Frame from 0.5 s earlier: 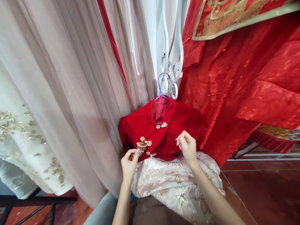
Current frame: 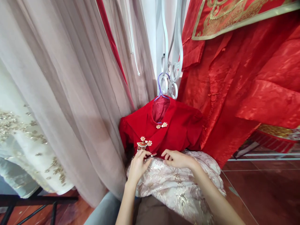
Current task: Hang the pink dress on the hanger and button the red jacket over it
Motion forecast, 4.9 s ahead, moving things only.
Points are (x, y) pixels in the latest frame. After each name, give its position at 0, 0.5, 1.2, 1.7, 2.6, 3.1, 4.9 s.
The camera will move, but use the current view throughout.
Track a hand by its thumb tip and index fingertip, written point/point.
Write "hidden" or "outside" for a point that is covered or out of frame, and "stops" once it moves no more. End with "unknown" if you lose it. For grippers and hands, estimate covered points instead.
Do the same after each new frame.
red velvet jacket: (161, 130) (161, 131) (161, 130) (162, 133) (165, 131) (165, 132) (139, 145)
pink brocade dress: (178, 181) (178, 181) (178, 181) (178, 181) (178, 181) (178, 181) (174, 163)
left hand: (151, 159)/(152, 156) (153, 157)/(152, 156) (153, 156)/(151, 156) (147, 144)/(150, 143) (163, 127)/(163, 123) (163, 126)/(163, 127) (139, 132)/(138, 132)
right hand: (165, 162)/(162, 158) (155, 155)/(155, 153) (154, 156)/(154, 155) (169, 166)/(167, 168) (171, 164)/(170, 163) (169, 158)/(169, 158) (189, 108)/(187, 112)

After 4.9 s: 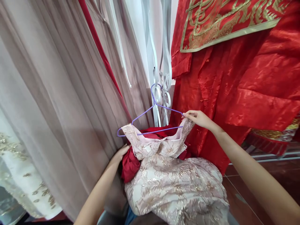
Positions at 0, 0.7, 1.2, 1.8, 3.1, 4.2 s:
red velvet jacket: (136, 156) (129, 159) stops
left hand: (135, 142)/(134, 142) (129, 124)/(131, 122) (124, 122)/(126, 122) (128, 143)/(129, 141) (134, 121)/(136, 121) (117, 132)/(118, 131)
right hand: (183, 115)/(182, 119) (190, 118)/(190, 119) (194, 116)/(193, 117) (211, 129)/(209, 130) (181, 115)/(180, 115) (182, 115)/(181, 118)

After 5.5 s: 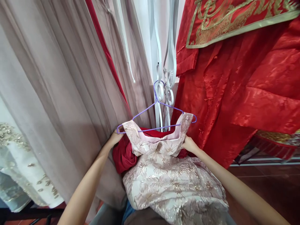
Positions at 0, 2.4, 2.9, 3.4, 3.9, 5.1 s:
red velvet jacket: (155, 134) (158, 122) (159, 122) (159, 125) (159, 134) (159, 136)
left hand: (129, 130)/(129, 130) (130, 119)/(128, 112) (127, 122)/(127, 111) (149, 125)/(144, 111) (150, 136)/(142, 122) (156, 134)/(153, 133)
right hand: (179, 145)/(177, 137) (197, 94)/(197, 94) (188, 116)/(195, 123) (163, 128)/(170, 138) (165, 134)/(163, 136) (162, 135)/(162, 133)

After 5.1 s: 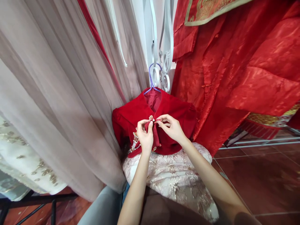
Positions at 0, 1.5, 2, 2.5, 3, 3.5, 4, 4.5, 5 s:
left hand: (152, 122)/(149, 122) (156, 122)/(155, 119) (157, 123)/(157, 120) (157, 122)/(159, 120) (146, 120)/(154, 123) (139, 134)/(152, 135) (147, 146)/(144, 140) (140, 136)/(134, 135) (139, 135)/(136, 136)
right hand: (158, 123)/(158, 121) (160, 119)/(155, 117) (161, 119)/(156, 116) (161, 119)/(157, 116) (157, 135)/(160, 133) (153, 148)/(151, 141) (147, 152)/(150, 144) (146, 148)/(150, 143) (147, 145)/(145, 141)

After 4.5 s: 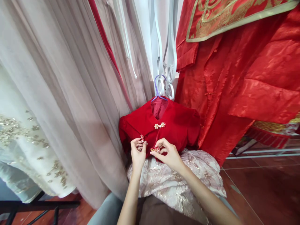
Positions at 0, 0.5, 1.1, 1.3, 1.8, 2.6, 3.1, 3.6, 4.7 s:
left hand: (146, 141)/(140, 141) (145, 141)/(142, 142) (141, 139)/(143, 139) (147, 143)/(144, 140) (146, 143)/(145, 140) (156, 153)/(157, 157) (154, 154)/(146, 146) (142, 153)/(136, 147) (150, 155)/(149, 154)
right hand: (152, 153)/(156, 148) (153, 150)/(150, 146) (148, 142)/(146, 140) (149, 142)/(146, 140) (148, 141)/(146, 138) (157, 157)/(159, 153) (158, 155)/(159, 153) (155, 156)/(160, 155) (154, 155)/(153, 154)

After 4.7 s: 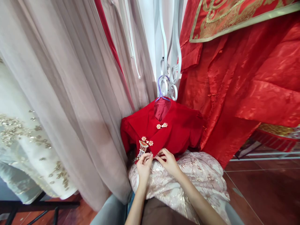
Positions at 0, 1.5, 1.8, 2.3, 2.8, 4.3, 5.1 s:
left hand: (153, 157)/(151, 156) (154, 158)/(153, 153) (139, 153)/(138, 151) (148, 155)/(149, 154) (156, 159)/(155, 158) (153, 159)/(154, 161) (149, 141)/(148, 140)
right hand: (156, 157)/(155, 156) (157, 155)/(153, 151) (166, 147)/(165, 147) (166, 148)/(166, 148) (158, 158)/(157, 155) (158, 158)/(156, 158) (162, 166)/(161, 164)

